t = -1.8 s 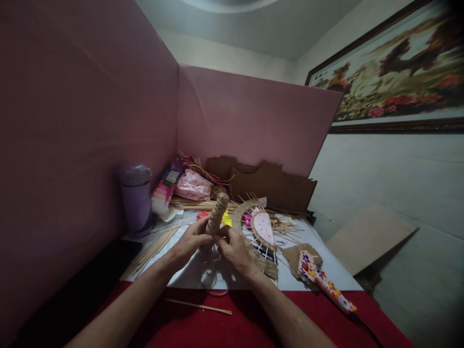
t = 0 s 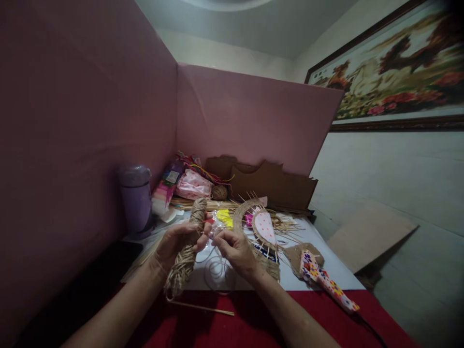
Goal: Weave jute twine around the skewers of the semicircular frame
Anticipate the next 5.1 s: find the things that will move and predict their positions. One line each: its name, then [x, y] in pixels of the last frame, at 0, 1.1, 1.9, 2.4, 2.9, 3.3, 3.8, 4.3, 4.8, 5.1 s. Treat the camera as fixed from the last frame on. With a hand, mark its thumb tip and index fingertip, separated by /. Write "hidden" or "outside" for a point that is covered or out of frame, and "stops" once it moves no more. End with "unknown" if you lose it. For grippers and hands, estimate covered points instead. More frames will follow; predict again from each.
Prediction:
jute twine bundle: [188, 247] [189, 253] [170, 250] [183, 259] [184, 268] [192, 267] [187, 257] [187, 223] [193, 228] [193, 229]
left hand: [198, 228]/[209, 222] [200, 228]/[211, 225] [184, 215]/[192, 212] [203, 221]/[211, 229] [197, 219]/[207, 217] [204, 222]/[213, 225] [203, 221]/[209, 227] [194, 216]/[203, 217] [199, 221]/[207, 223] [200, 222]/[208, 224]

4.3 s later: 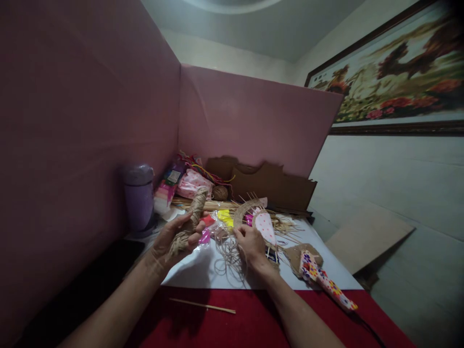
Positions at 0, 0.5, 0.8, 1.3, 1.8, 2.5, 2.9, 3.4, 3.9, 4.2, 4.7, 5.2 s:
jute twine bundle: [189, 222] [195, 227] [196, 228] [196, 229] [206, 224] [192, 223] [199, 234] [181, 224] [202, 237] [191, 243] [183, 209] [168, 234]
left hand: [196, 215]/[205, 216] [202, 220]/[209, 222] [203, 221]/[210, 223] [201, 219]/[212, 222] [208, 214]/[222, 219] [199, 209]/[208, 205] [209, 215]/[216, 219] [188, 203]/[196, 202] [211, 218]/[221, 222] [203, 214]/[210, 213] [202, 201]/[199, 193] [213, 212]/[215, 203]
right hand: [235, 229]/[233, 236] [214, 239]/[213, 247] [209, 247]/[211, 249] [216, 237]/[216, 245] [216, 247]/[220, 247] [257, 216]/[254, 219] [221, 231]/[217, 246] [234, 232]/[234, 243] [222, 231]/[218, 232] [219, 240]/[221, 251] [222, 239]/[218, 233] [266, 206]/[265, 214]

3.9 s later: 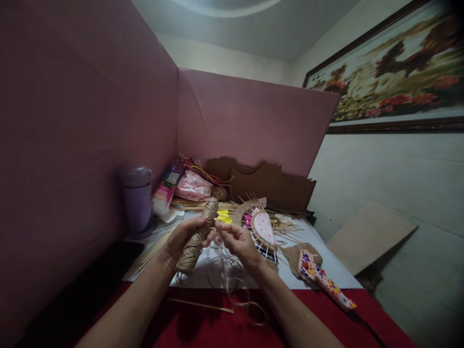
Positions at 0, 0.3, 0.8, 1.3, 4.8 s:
jute twine bundle: [199, 237] [188, 243] [181, 210] [166, 236] [166, 236]
semicircular skewer frame with woven twine: [257, 231] [257, 231] [257, 231] [259, 233] [267, 215]
left hand: [208, 218]/[218, 222] [200, 214]/[207, 213] [200, 201]/[197, 194] [212, 213]/[213, 203] [174, 199]/[175, 194]
right hand: [219, 231]/[215, 232] [216, 240]/[219, 251] [220, 239]/[216, 234] [264, 206]/[263, 213] [281, 209]/[282, 207]

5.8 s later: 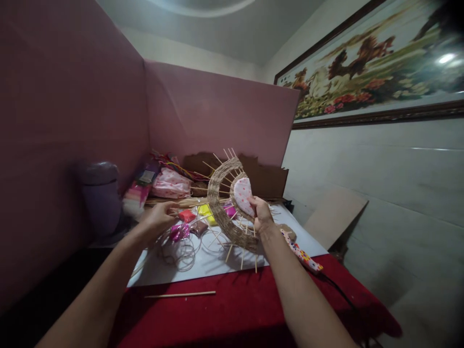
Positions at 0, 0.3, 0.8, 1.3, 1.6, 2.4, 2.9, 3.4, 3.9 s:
semicircular skewer frame with woven twine: [231, 205] [236, 200] [223, 204] [223, 210] [226, 215] [222, 221] stops
right hand: [245, 197]/[248, 197] [250, 196]/[252, 195] [239, 197]/[242, 197] [236, 199]/[237, 198] [242, 197]/[238, 194] [237, 206]/[238, 206] stops

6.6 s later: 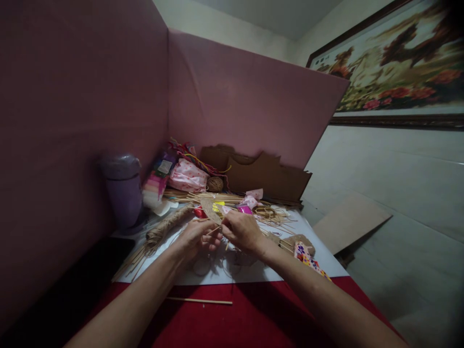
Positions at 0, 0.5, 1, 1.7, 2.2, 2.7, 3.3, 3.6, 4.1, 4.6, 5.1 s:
semicircular skewer frame with woven twine: [226, 214] [226, 214] [227, 215] [237, 226] [237, 223] [236, 223] [234, 221] [235, 222] [226, 218] [221, 217] [220, 218]
floral hot glue gun: [307, 257] [307, 257] [307, 257] [307, 257] [314, 267] [309, 261] [326, 245] [326, 235] [250, 228] [243, 225] [243, 226]
left hand: [219, 227]/[220, 230] [219, 229]/[220, 231] [219, 229]/[220, 231] [218, 229]/[218, 231] [219, 228]/[217, 230] [218, 223]/[216, 226] [215, 220]/[216, 220] [216, 222]/[216, 222] [217, 229]/[219, 227] stops
right hand: [225, 226]/[223, 226] [224, 229]/[222, 230] [225, 228]/[223, 229] [263, 216]/[269, 224] [312, 248]/[314, 249] [314, 268]/[308, 260] [330, 252]/[323, 248] [323, 245]/[311, 244] [246, 233]/[254, 250] [235, 227]/[242, 242] [235, 227]/[241, 243]

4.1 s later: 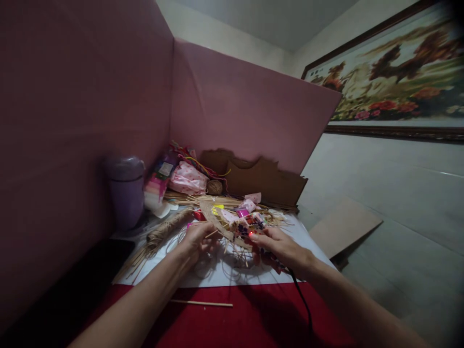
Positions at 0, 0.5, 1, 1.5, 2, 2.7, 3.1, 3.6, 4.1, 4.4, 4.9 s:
semicircular skewer frame with woven twine: [227, 221] [222, 220] [222, 220] [224, 221] [240, 234] [251, 240] [251, 241] [251, 241] [252, 240] stops
floral hot glue gun: [251, 231] [240, 229] [239, 229] [242, 227] [259, 258] [246, 271] [249, 266] [252, 270] [258, 276] [257, 280] hidden
left hand: [219, 232]/[220, 230] [218, 232]/[220, 231] [220, 228]/[221, 229] [219, 228]/[223, 228] [230, 239]/[233, 237] [234, 242]/[237, 240] [236, 244]/[240, 244] [236, 246]/[240, 246] [236, 242]/[242, 243] [234, 245]/[239, 243] [237, 243]/[240, 243]
right hand: [248, 235]/[255, 252] [237, 230]/[244, 244] [237, 230]/[243, 246] [240, 228]/[246, 249] [256, 269]/[241, 290] [240, 283]/[231, 290] [243, 277]/[235, 278] [246, 279]/[237, 282] [249, 284]/[238, 289] [245, 288]/[237, 289] unknown

